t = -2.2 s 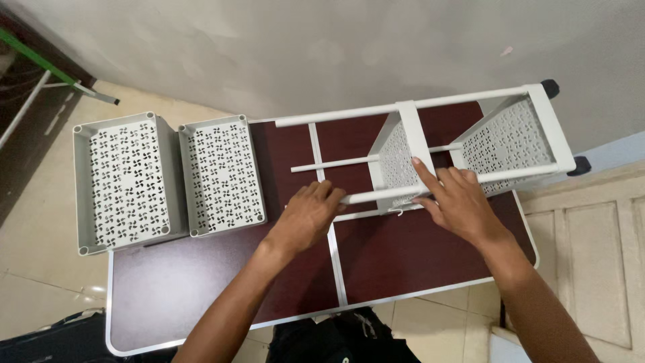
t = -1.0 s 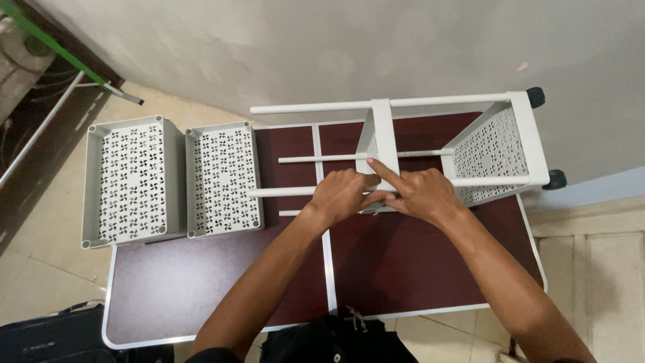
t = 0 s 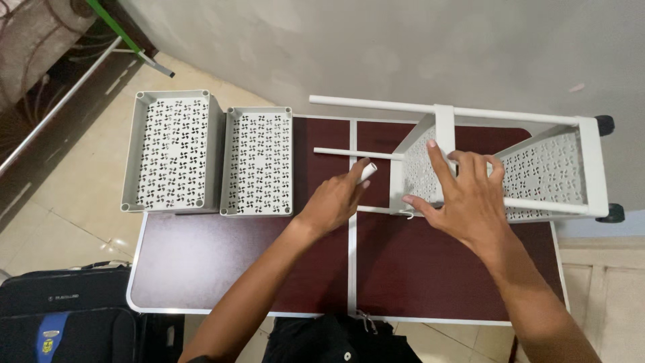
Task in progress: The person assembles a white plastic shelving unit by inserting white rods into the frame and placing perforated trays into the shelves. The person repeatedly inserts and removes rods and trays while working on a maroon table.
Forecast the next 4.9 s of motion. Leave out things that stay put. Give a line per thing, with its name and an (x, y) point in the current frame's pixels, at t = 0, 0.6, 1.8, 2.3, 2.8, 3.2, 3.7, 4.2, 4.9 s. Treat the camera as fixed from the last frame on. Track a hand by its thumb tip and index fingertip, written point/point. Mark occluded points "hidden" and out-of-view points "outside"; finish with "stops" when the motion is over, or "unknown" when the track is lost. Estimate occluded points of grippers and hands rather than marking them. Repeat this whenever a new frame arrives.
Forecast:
white wheeled shelving frame: (499, 166) (469, 169) (469, 169) (469, 169) (481, 170) (476, 182) (481, 190) stops
white plastic rod: (353, 186) (268, 165) (234, 164) (218, 162) stops
white plastic rod: (373, 105) (373, 105) (373, 105) (373, 105) (373, 105) (356, 114) (357, 113) (283, 112) (323, 126)
left hand: (363, 187)/(363, 163) (275, 171)/(275, 148) (225, 221)/(227, 186) (261, 176)/(247, 160) (390, 125)/(386, 95) (409, 129)/(420, 113) (418, 123)/(423, 113) (358, 104)/(359, 93) (344, 122)/(345, 106)
right hand: (408, 203)/(432, 147) (263, 163)/(271, 139) (238, 142)/(238, 135) (222, 117)/(220, 109) (443, 127)/(442, 96) (418, 143)/(427, 108) (417, 144)/(427, 109) (426, 144)/(431, 103) (389, 124)/(397, 88)

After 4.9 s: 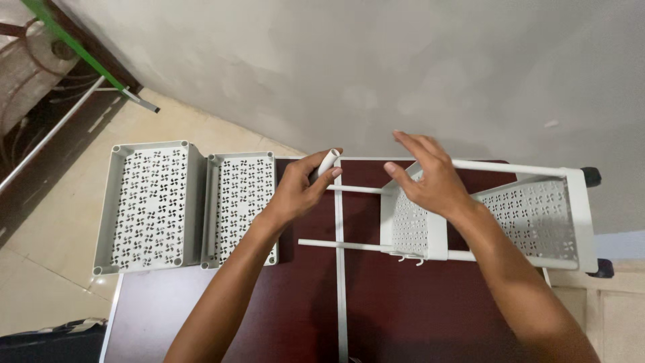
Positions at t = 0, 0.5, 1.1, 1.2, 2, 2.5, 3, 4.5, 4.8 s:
white wheeled shelving frame: (489, 215) (489, 215) (489, 215) (489, 215) (489, 215) (489, 215) (486, 203) (460, 186) (450, 194)
white plastic rod: (319, 172) (254, 235) (223, 196) (222, 197) (215, 197) stops
white plastic rod: (343, 245) (343, 245) (343, 245) (343, 245) (343, 245) (337, 227) (341, 228) (341, 247) (340, 250)
white plastic rod: (348, 189) (348, 189) (348, 189) (348, 189) (348, 189) (348, 189) (348, 189) (345, 225) (348, 241)
left hand: (341, 170)/(340, 151) (269, 214)/(266, 197) (230, 242)/(222, 232) (230, 240)/(219, 231) (264, 230)/(263, 242) (320, 224)/(317, 227) (319, 221)/(310, 228) (324, 250)/(315, 243) (324, 253)/(313, 249)
right hand: (386, 169)/(392, 133) (263, 186)/(258, 175) (224, 196)/(231, 168) (225, 198)/(230, 175) (285, 225)/(285, 216) (402, 259)/(407, 246) (411, 250)/(418, 235) (435, 259)/(440, 254) (441, 261)/(448, 259)

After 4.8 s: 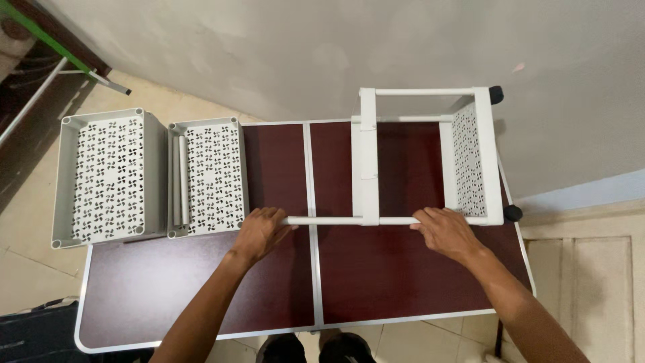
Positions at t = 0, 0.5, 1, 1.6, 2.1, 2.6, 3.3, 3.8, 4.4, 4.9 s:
white wheeled shelving frame: (427, 158) (430, 160) (442, 203) (444, 190) (443, 193) (439, 196) (441, 192) (460, 185) (466, 184) (466, 184)
white plastic rod: (307, 221) (306, 211) (297, 163) (291, 141) (283, 145) (284, 149) (287, 149) (210, 158) (170, 167) (164, 185)
white plastic rod: (313, 210) (315, 237) (300, 266) (299, 239) stops
left hand: (293, 226)/(282, 223) (293, 217)/(280, 212) (279, 170)/(265, 159) (346, 158)/(340, 142) (352, 151)/(342, 146) (353, 152)/(338, 158) (340, 159)/(329, 146) (265, 130)/(256, 144) (186, 144)/(180, 118) (175, 170)/(158, 148)
right hand: (415, 225)/(422, 222) (427, 215)/(429, 200) (435, 165)/(425, 144) (357, 148)/(358, 129) (356, 160)/(363, 145) (356, 160)/(359, 148) (359, 162)/(356, 137) (362, 149)/(365, 123) (257, 143)/(267, 111) (169, 151)/(175, 147)

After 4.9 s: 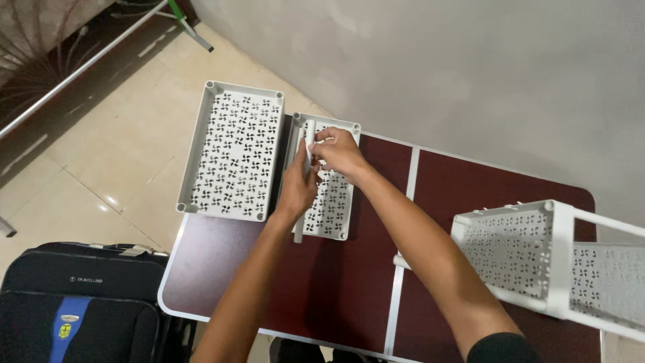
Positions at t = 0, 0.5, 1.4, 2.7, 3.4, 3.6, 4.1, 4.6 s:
white wheeled shelving frame: (564, 264) (564, 264) (564, 264) (532, 236) (566, 255) (555, 264) stops
white plastic rod: (304, 182) (312, 163) (307, 168) stops
white plastic rod: (403, 261) (403, 261) (403, 261) (419, 251) (394, 247) (388, 234) (326, 177) (311, 168)
left hand: (314, 168)/(303, 139) (302, 215)/(305, 189) (440, 226)/(437, 191) (502, 278)/(495, 261) (419, 211)/(418, 201) (395, 193)/(395, 184) (322, 225)/(315, 206) (329, 224)/(325, 206)
right hand: (312, 146)/(314, 142) (317, 140)/(318, 138) (493, 158)/(489, 143) (495, 284)/(526, 243) (501, 273)/(537, 243) (395, 256)/(407, 223) (317, 181)/(324, 179) (332, 192)/(334, 183)

